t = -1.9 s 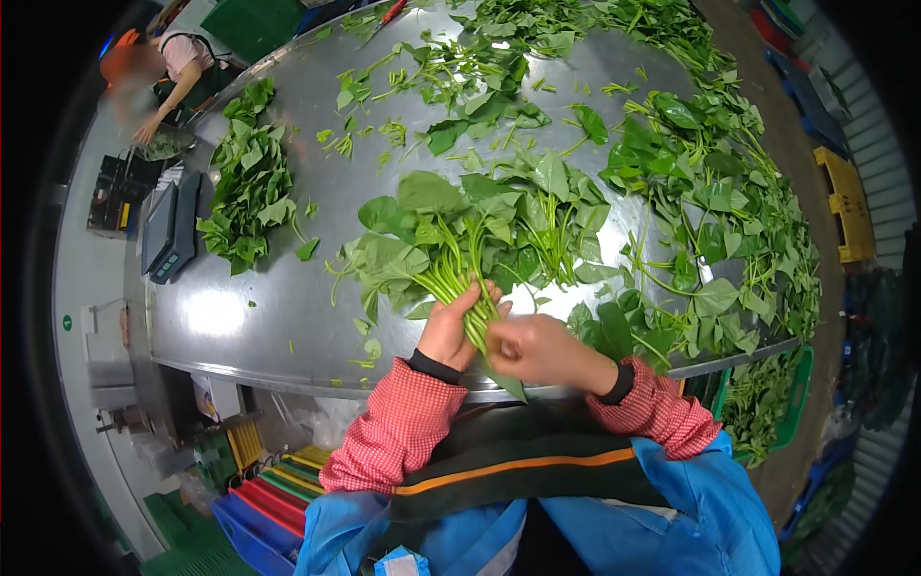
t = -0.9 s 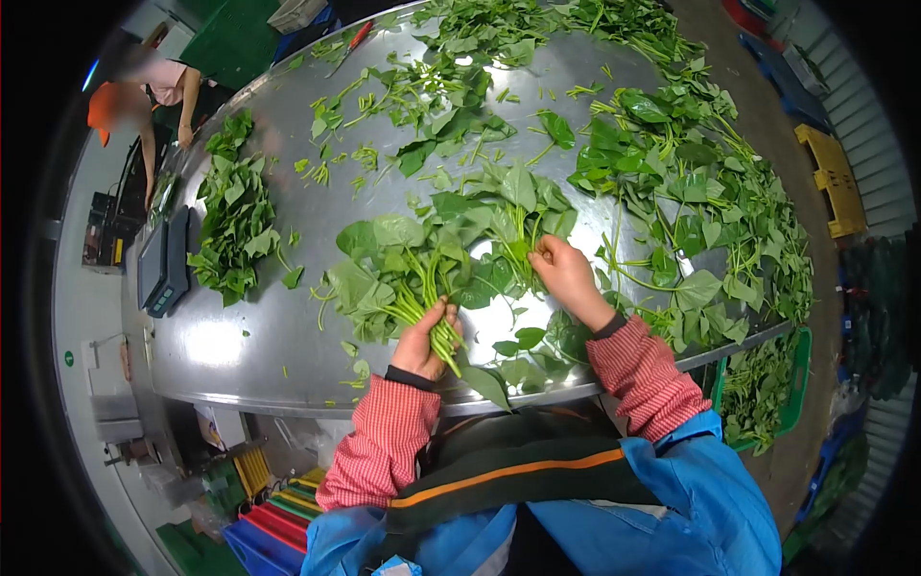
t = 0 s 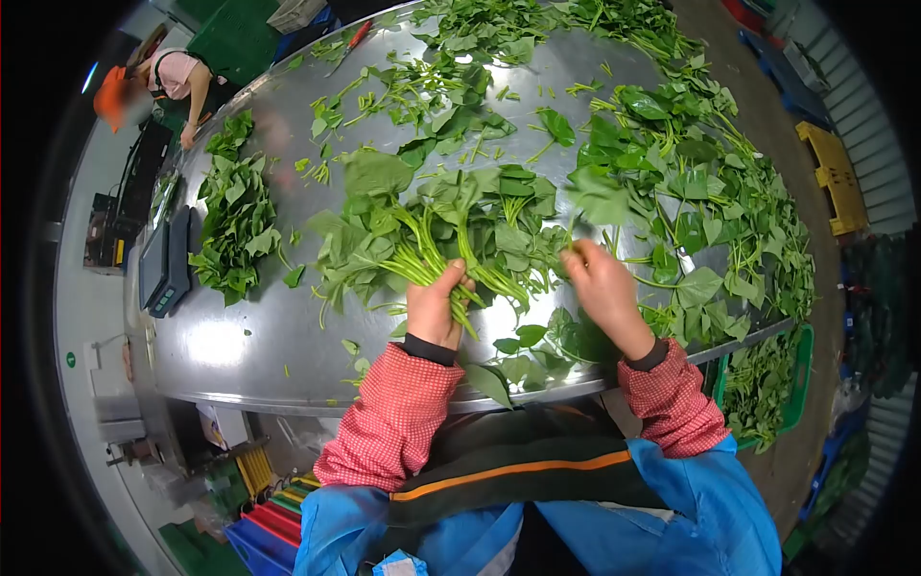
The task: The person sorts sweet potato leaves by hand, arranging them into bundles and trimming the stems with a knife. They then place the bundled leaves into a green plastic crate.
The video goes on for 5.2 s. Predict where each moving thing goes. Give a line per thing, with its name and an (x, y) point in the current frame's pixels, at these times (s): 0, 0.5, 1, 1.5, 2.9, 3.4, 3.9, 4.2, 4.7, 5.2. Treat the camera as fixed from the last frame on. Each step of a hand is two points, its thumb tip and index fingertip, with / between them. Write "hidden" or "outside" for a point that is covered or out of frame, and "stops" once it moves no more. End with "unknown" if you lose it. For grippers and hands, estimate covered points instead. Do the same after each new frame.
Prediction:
bunch of sweet potato leaves: (396, 245) (414, 243) (387, 244) (384, 243) (401, 248) (344, 272) (393, 281) (352, 274) (427, 235) (420, 250)
small handful of leafy stems: hidden hidden hidden hidden hidden (519, 219) (517, 207) (555, 209) (494, 229) hidden
left hand: (459, 264)/(455, 263) (467, 277)/(462, 273) (450, 276)/(440, 269) (441, 272)/(435, 265) (453, 270)/(456, 262) (387, 297)/(398, 300) (421, 313)/(434, 316) (397, 293)/(399, 292) (492, 279)/(482, 267) (472, 273)/(461, 266)
right hand: (566, 255)/(573, 253) (499, 304)/(516, 305) (482, 284)/(493, 269) (516, 263)/(511, 289) (503, 317)/(510, 300) (526, 270)/(533, 250) (516, 227)/(537, 229) (561, 199)/(551, 216) (498, 250)/(504, 263) (494, 344)/(497, 340)

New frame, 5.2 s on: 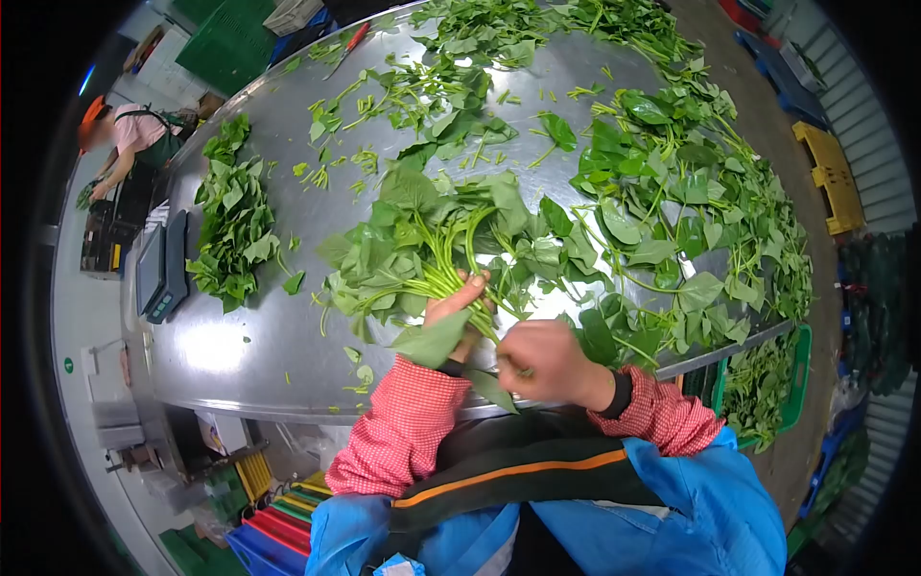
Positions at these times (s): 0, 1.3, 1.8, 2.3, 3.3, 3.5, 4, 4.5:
bunch of sweet potato leaves: (424, 259) (409, 267) (415, 271) (396, 268) (397, 225) (386, 239) (332, 253) (368, 261)
small handful of leafy stems: hidden hidden hidden hidden hidden hidden (564, 260) (512, 195)
left hand: (477, 282)/(466, 275) (437, 299)/(451, 291) (451, 308)/(461, 300) (429, 296)/(432, 275) (467, 248)/(459, 240) (435, 241)/(436, 242) (385, 243)/(386, 242) (416, 264)/(420, 263)
right hand: (502, 355)/(505, 351) (479, 293)/(482, 291) (468, 291)/(475, 292) (590, 230)/(584, 231) (487, 259)/(495, 244) (517, 251)/(516, 243) (546, 310)/(555, 306) (539, 251)/(533, 246)

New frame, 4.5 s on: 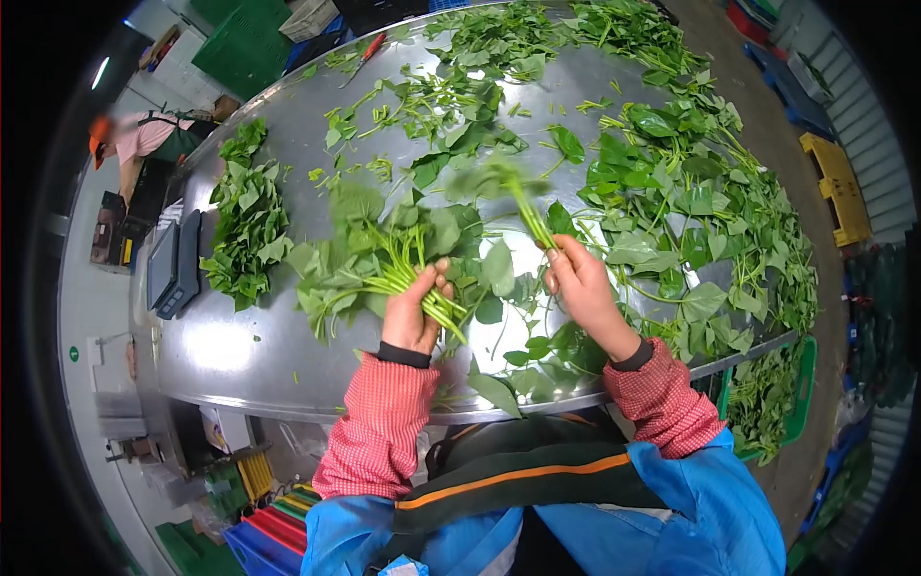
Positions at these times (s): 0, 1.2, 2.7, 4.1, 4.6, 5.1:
bunch of sweet potato leaves: (381, 264) (295, 310) (298, 356) (255, 297) (268, 280) (288, 278)
left hand: (427, 268)/(431, 267) (331, 321)/(333, 316) (260, 354)/(251, 340) (230, 390)/(230, 387) (239, 386)/(239, 382) (242, 386)/(239, 382)
right hand: (545, 259)/(540, 253) (516, 287)/(518, 293) (316, 344)/(323, 339) (193, 312)/(198, 306) (217, 282)/(214, 289) (250, 309)/(244, 303)

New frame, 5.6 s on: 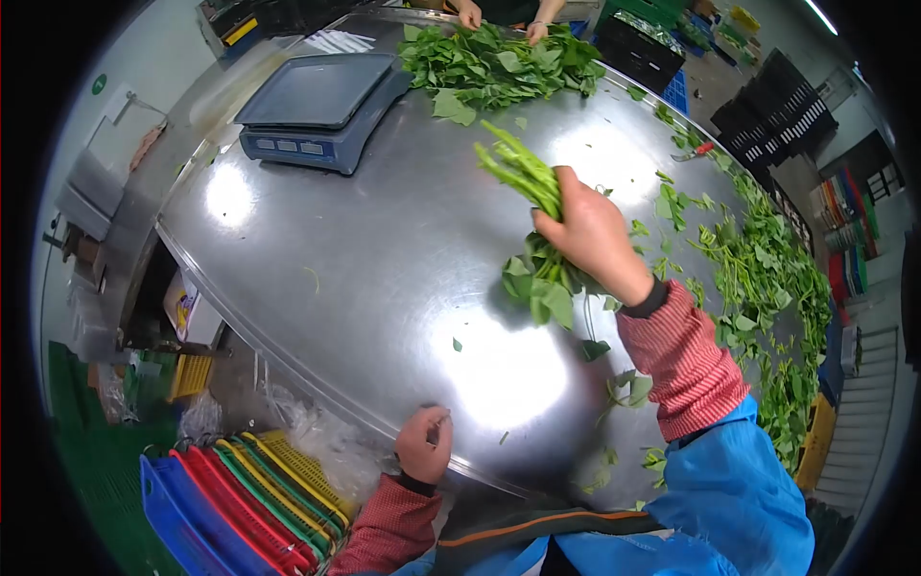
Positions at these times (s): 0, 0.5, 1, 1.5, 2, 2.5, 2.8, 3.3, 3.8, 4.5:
bunch of sweet potato leaves: (544, 230) (477, 237) (491, 233) stops
left hand: (444, 421)/(441, 415) (445, 419)/(445, 416) (482, 425)/(456, 396) (627, 461)/(641, 430) (508, 379)/(511, 366) (438, 225)/(443, 212) (455, 210)/(462, 196) (463, 216)/(467, 205) (461, 219)/(463, 213) (511, 266)/(512, 245)
right hand: (538, 212)/(558, 184) (478, 221)/(499, 178) (585, 447)/(591, 435) (646, 485)/(651, 478) (584, 419)/(587, 414) (487, 209)/(491, 209) (484, 219)/(490, 218) (483, 220)/(490, 220) (489, 196)/(496, 203) (552, 247)/(551, 211)

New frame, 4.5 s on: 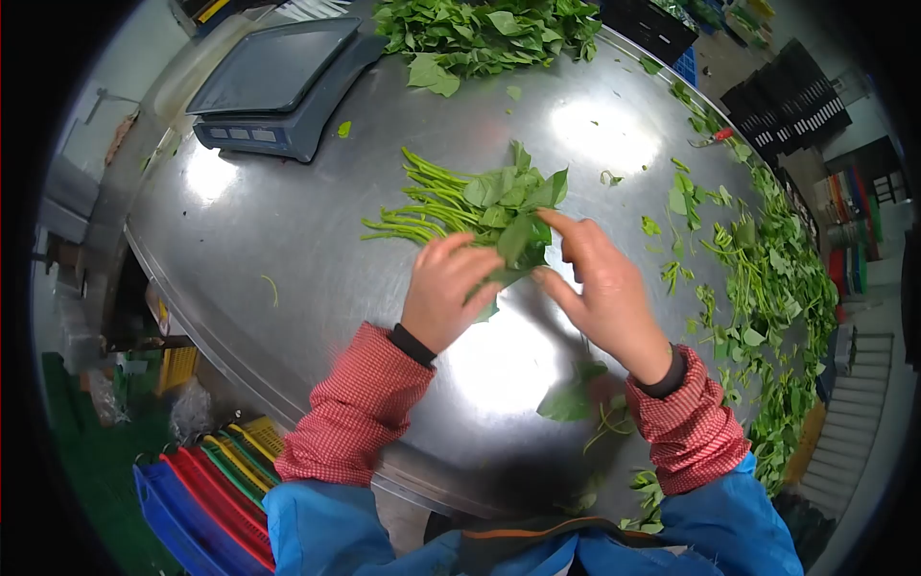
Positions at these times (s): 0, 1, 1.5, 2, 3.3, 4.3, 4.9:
leafy sprig with long stem: hidden (461, 294) (557, 380) stops
left hand: (493, 287)/(495, 261) (404, 214)/(417, 198) (533, 428)/(543, 409) (459, 302)/(460, 291) (460, 231)/(458, 211) (618, 503)/(647, 460) (689, 545)/(713, 521)
right hand: (546, 276)/(547, 229) (568, 300)/(569, 297) (572, 232)/(570, 230) (509, 217)/(511, 219) (564, 227)/(564, 218) (734, 520)/(739, 518) (747, 505)/(752, 501)

